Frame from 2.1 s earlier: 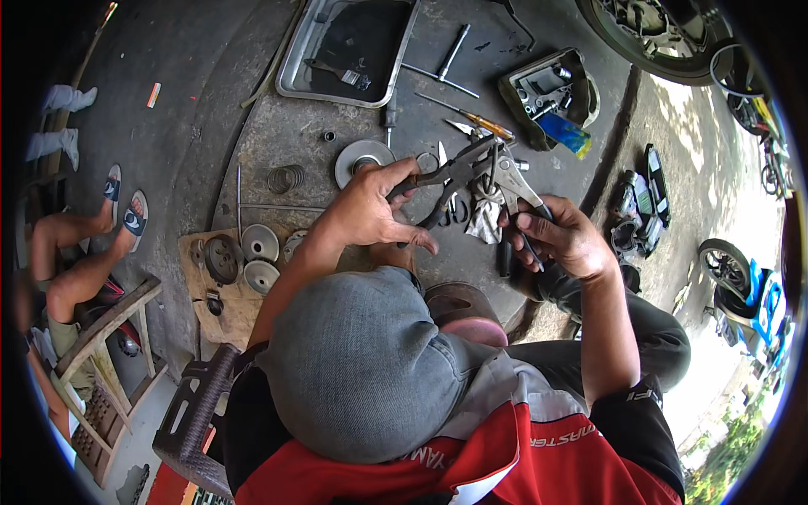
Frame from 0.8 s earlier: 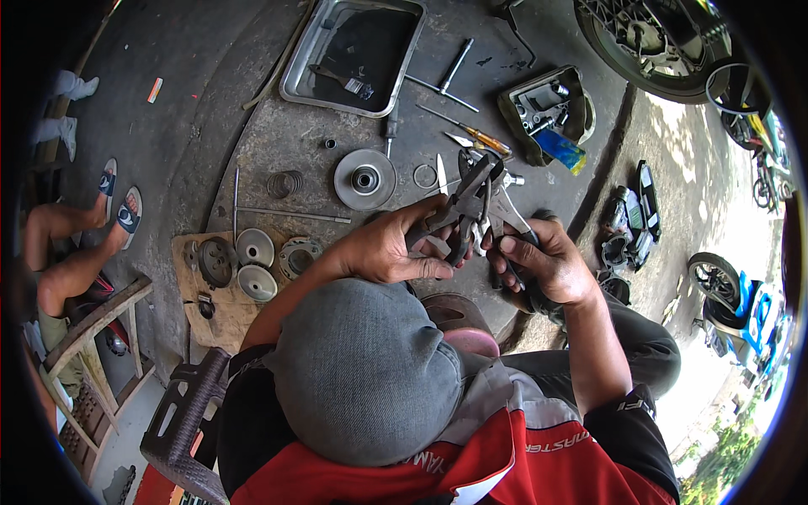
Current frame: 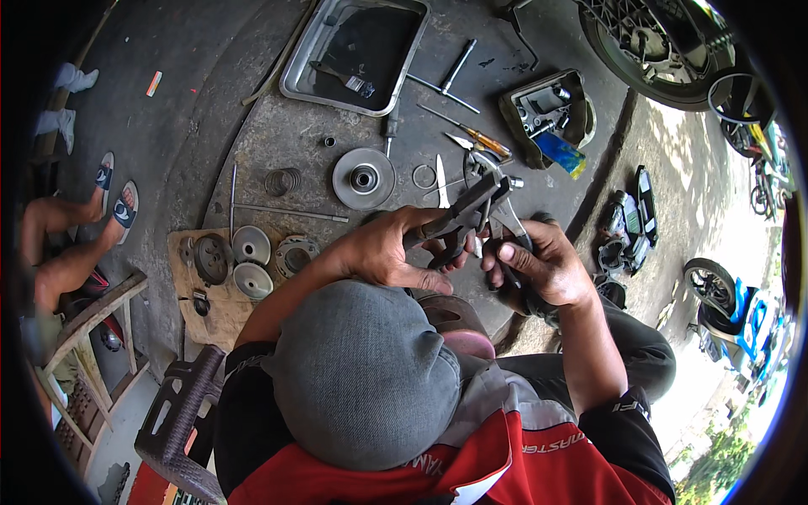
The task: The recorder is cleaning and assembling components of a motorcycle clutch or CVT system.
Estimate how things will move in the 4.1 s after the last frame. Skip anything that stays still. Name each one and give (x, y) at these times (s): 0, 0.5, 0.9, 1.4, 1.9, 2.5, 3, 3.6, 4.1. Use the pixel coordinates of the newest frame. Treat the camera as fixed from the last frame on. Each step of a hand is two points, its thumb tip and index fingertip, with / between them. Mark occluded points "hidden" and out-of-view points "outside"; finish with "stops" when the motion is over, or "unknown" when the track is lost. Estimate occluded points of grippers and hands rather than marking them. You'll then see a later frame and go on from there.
dark combination pliers: (467, 210) (571, 236) (602, 358) (575, 313) (580, 302) (566, 277) (568, 262) (569, 248) (573, 246)
silver slip-joint pliers: (504, 215) (596, 192) (632, 361) (592, 321) (599, 304) (585, 278) (595, 267) (591, 255) (590, 247)
thin metal ring: (486, 208) (595, 251) (622, 350) (595, 301) (599, 293) (580, 270) (584, 259) (585, 235) (587, 234)
left hand: (448, 289)/(470, 241) (487, 342)/(534, 281) (554, 456)/(583, 414) (560, 394)/(569, 352) (564, 382)/(563, 341) (565, 348)/(568, 317) (563, 341)/(577, 287) (562, 320)/(569, 269) (561, 310)/(575, 262)
right hand: (497, 249)/(479, 241) (571, 271)/(544, 254) (637, 394)/(584, 391) (573, 350)/(559, 330) (583, 333)/(554, 339) (571, 314)/(537, 304) (587, 313)/(551, 290) (590, 301)/(545, 278) (581, 294)/(544, 280)

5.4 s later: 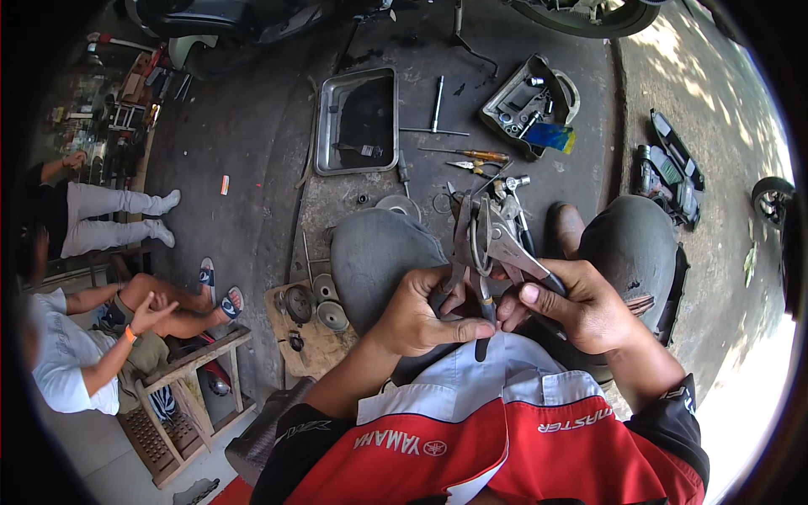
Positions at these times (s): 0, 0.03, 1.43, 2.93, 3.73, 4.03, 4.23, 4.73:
dark combination pliers: (465, 259) (464, 259) (427, 278) (476, 237) (450, 226) (451, 224) (453, 223) (457, 220)
silver slip-joint pliers: (508, 247) (507, 247) (496, 281) (522, 241) (499, 226) (500, 223) (501, 221) (501, 215)
thin metal ring: (478, 240) (478, 240) (433, 287) (491, 222) (466, 210) (462, 210) (464, 208) (466, 202)
left hand: (489, 332)/(470, 309) (488, 333)/(464, 312) (468, 348)/(473, 277) (482, 344)/(498, 260) (441, 295)/(506, 245) (440, 279)/(498, 243) (449, 274)/(498, 240) (465, 263)/(496, 232)
right hand: (520, 286)/(496, 283) (522, 290)/(498, 283) (534, 327)/(504, 311) (521, 295)/(520, 310) (499, 265)/(496, 291) (496, 263)/(496, 287) (497, 259)/(495, 284) (500, 255)/(497, 284)

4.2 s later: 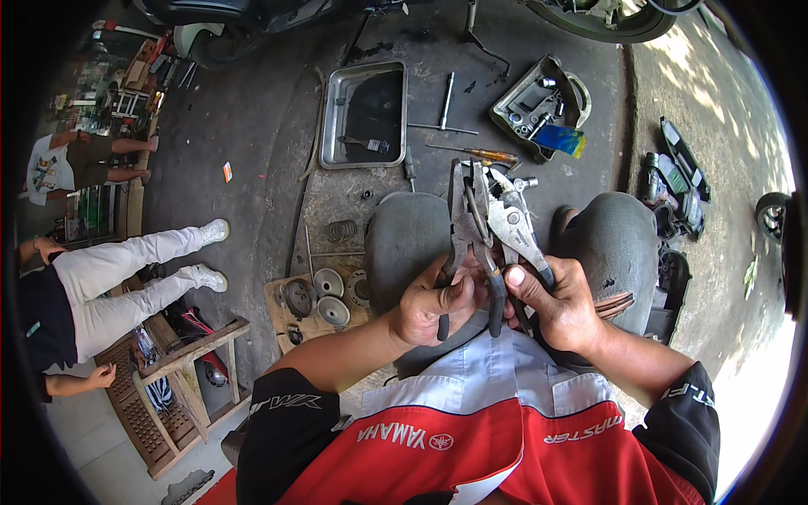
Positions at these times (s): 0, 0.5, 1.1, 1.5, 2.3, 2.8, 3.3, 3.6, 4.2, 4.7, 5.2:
dark combination pliers: (466, 230) (470, 226) (484, 240) (500, 308) (519, 225) (440, 156) (451, 151) stops
silver slip-joint pliers: (514, 230) (514, 227) (528, 260) (537, 328) (546, 278) (545, 143) (462, 181) (454, 219) (483, 209) (470, 207) (465, 205)
thin metal ring: (477, 215) (479, 208) (498, 226) (522, 292) (542, 207) (544, 124) (465, 176) (448, 216) (393, 212) (401, 217) (405, 218)
dirty grey rag: (508, 221) (508, 221) (508, 221) (508, 221) (508, 221) (508, 221) (508, 221) (508, 221) (508, 221) (508, 221) (524, 197)
left hand: (460, 284)/(510, 249) (476, 271)/(508, 240) (480, 294)/(505, 265) (487, 352)/(510, 323) (499, 293)/(523, 275) (445, 172)/(439, 178) (465, 181)/(465, 182) (436, 222)/(432, 219) (392, 214)/(390, 212) (410, 226)/(391, 212) (412, 227)/(395, 215)
right hand: (508, 269)/(504, 293) (511, 264)/(505, 293) (520, 276)/(515, 307) (533, 322)/(519, 330) (542, 289)/(536, 304) (576, 183)/(590, 202) (487, 205)/(504, 214) (484, 237)/(493, 245) (505, 229)/(518, 227) (500, 224)/(507, 209) (535, 182)/(533, 183)

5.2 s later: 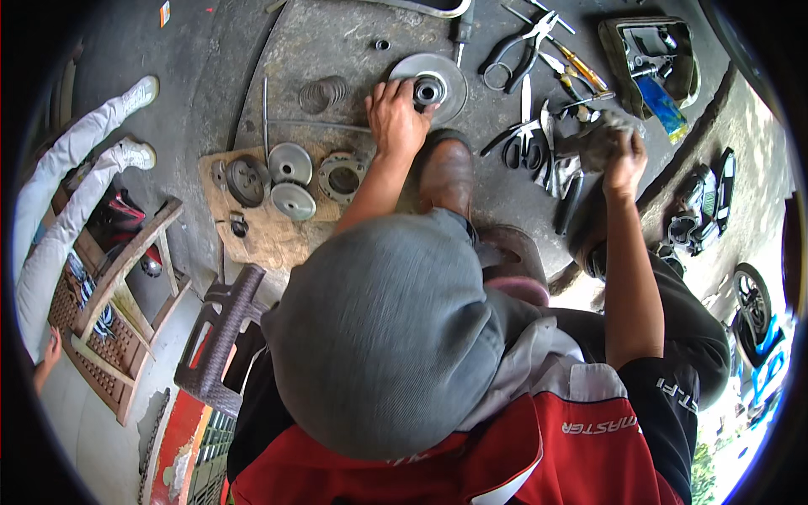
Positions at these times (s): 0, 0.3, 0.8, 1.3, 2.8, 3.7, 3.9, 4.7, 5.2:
dirty grey rag: (598, 139) (597, 136) (562, 166) (587, 168) (580, 148) stops
black-handled screwdriver: hidden hidden hidden hidden (551, 93) (518, 122) (498, 123) (460, 109) (570, 144)
left hand: (433, 105)/(413, 83) (472, 128)/(465, 115) (508, 150)/(481, 152) (426, 124)/(403, 117) (520, 88)/(517, 78) (420, 110)/(428, 82) (416, 111)/(425, 85) (407, 102)/(415, 84) (340, 99)/(300, 88)
right hand: (615, 130)/(609, 125) (622, 134)/(612, 117) (572, 153)/(591, 161) (541, 153)/(558, 149) (577, 108)/(588, 61) (526, 140)/(535, 124) (506, 138)/(512, 119) (468, 132)/(474, 127) (555, 141)/(563, 133)

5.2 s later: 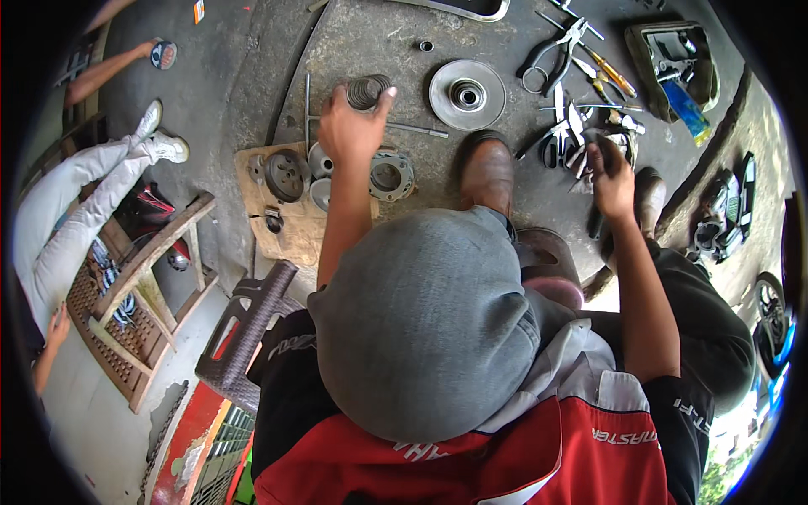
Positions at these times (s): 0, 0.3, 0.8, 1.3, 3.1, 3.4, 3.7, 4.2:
black-handled screwdriver: (603, 146) (633, 132) (623, 146) (621, 142) hidden hidden hidden hidden
large coil spring: (366, 92) (395, 94) (470, 99) stops
left hand: (385, 96)/(345, 84) (370, 121)/(362, 87) (409, 120)/(457, 114) (464, 120)/(456, 72) (432, 200)/(429, 195) (449, 197)/(438, 196) (470, 165)/(458, 164) (615, 131)/(611, 124)
right hand: (590, 143)/(597, 137) (608, 132)/(612, 128) (591, 144)/(597, 136) (588, 140)/(592, 133) (586, 150)/(590, 139) (612, 167)/(617, 155) (620, 173)/(626, 159) (628, 180)/(634, 163)

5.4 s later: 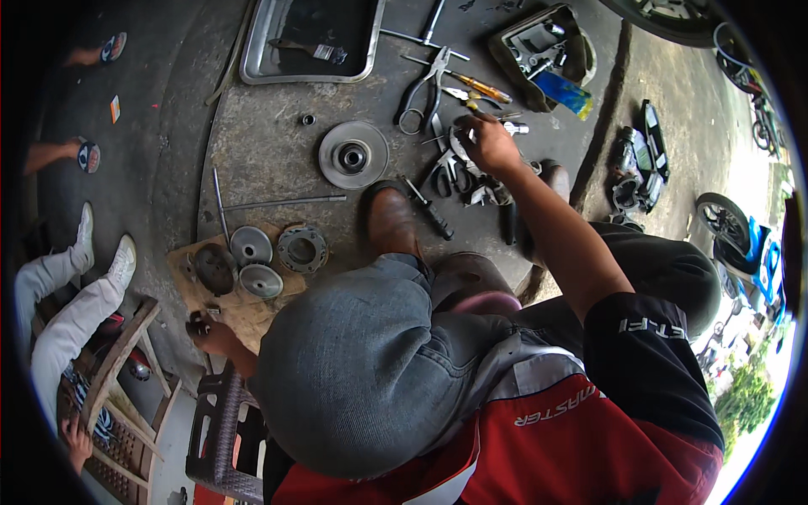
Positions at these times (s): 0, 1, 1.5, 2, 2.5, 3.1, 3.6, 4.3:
black cup-shaped spring seat: (198, 326) (406, 135) (405, 140) (393, 191) (369, 205) (366, 204) (372, 205) (377, 217)
left hand: (203, 310)/(192, 320) (411, 167)/(386, 107) (414, 164)/(386, 117) (380, 206)/(369, 188) (358, 212)/(347, 194) (353, 213)/(344, 197) (360, 211)/(352, 194) (372, 220)/(375, 204)
right hand: (462, 134)/(462, 123) (438, 161)/(445, 153) (435, 165)/(438, 145) (422, 202)/(420, 185) (391, 219)/(391, 194) (390, 218)/(387, 195) (393, 222)/(391, 194) (386, 245)/(383, 194)

